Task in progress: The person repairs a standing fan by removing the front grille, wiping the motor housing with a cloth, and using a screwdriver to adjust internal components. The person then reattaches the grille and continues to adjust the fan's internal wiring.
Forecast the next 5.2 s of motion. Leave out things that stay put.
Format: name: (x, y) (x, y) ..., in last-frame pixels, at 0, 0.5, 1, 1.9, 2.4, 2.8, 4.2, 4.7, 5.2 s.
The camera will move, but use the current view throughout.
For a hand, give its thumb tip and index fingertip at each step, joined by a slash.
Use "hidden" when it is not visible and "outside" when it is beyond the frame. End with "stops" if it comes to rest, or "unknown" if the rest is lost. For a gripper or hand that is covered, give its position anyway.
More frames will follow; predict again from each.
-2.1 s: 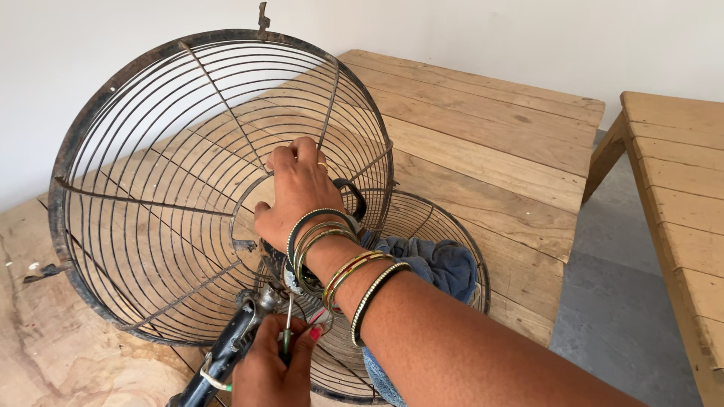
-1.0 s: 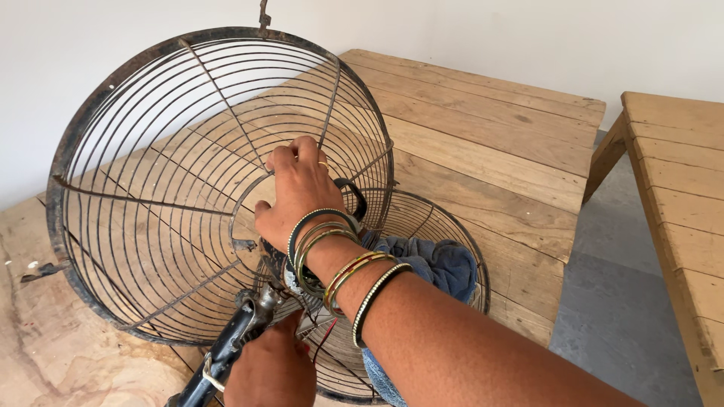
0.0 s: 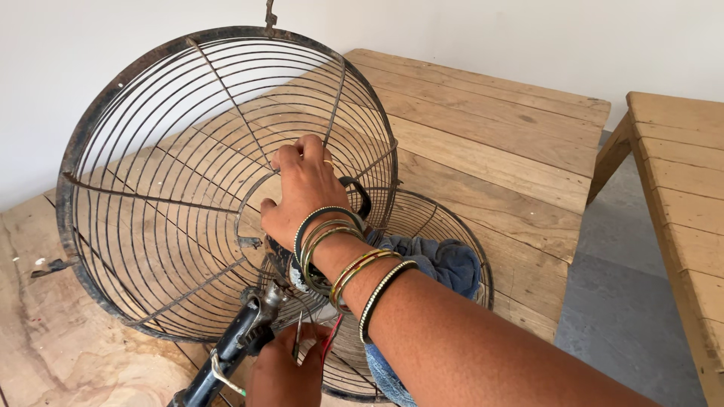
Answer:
standing fan with rear grille and exposed motor: (283, 241) (278, 240) (276, 239) (267, 229) (261, 219) (255, 216) (290, 238) (286, 224) (280, 198)
small screwdriver: (296, 343) (253, 373) (256, 362) (247, 319) (250, 308) (262, 306) hidden hidden hidden
left hand: (317, 344)/(321, 334) (291, 345)/(281, 337) (267, 336)/(260, 308) (270, 315)/(264, 296) (273, 305)/(261, 288) (284, 292)/(280, 282) unknown
right hand: (267, 206)/(278, 162) (265, 206)/(275, 162) (265, 201)/(273, 159) (254, 191)/(261, 152) (246, 185)/(255, 158) (243, 181)/(253, 154) (260, 216)/(276, 214) (260, 200)/(278, 205) (288, 184)/(291, 174)

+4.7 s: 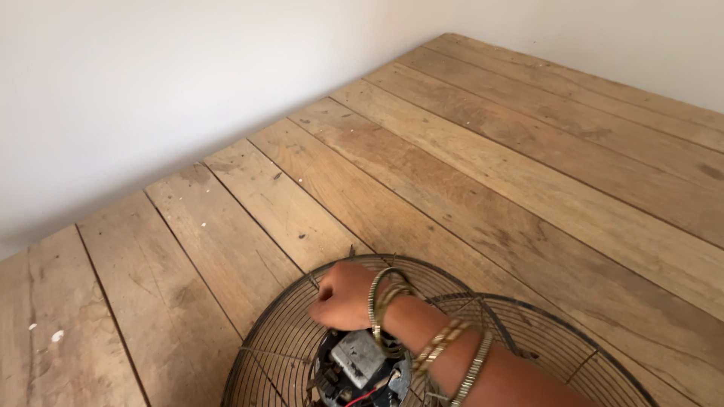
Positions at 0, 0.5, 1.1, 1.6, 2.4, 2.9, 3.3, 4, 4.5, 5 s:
standing fan with rear grille and exposed motor: (359, 364) (365, 368) outside (367, 393) (363, 370) stops
right hand: (320, 313)/(346, 321) (374, 343)/(378, 325) outside outside outside outside outside outside outside outside

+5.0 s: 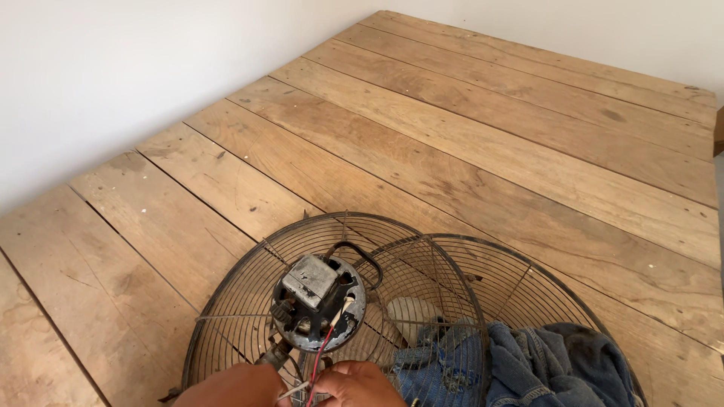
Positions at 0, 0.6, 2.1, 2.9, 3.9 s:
small screwdriver: (288, 393) (279, 402) (245, 389) (190, 339) (183, 337)
left hand: (273, 405)/outside outside (259, 406)/(265, 402) (231, 355)/(224, 349) (220, 346)/(210, 332)
right hand: (319, 395)/(313, 389) (327, 381)/(320, 381) (328, 379)/(327, 383) (307, 389)/(300, 364) (280, 378)/(274, 353)

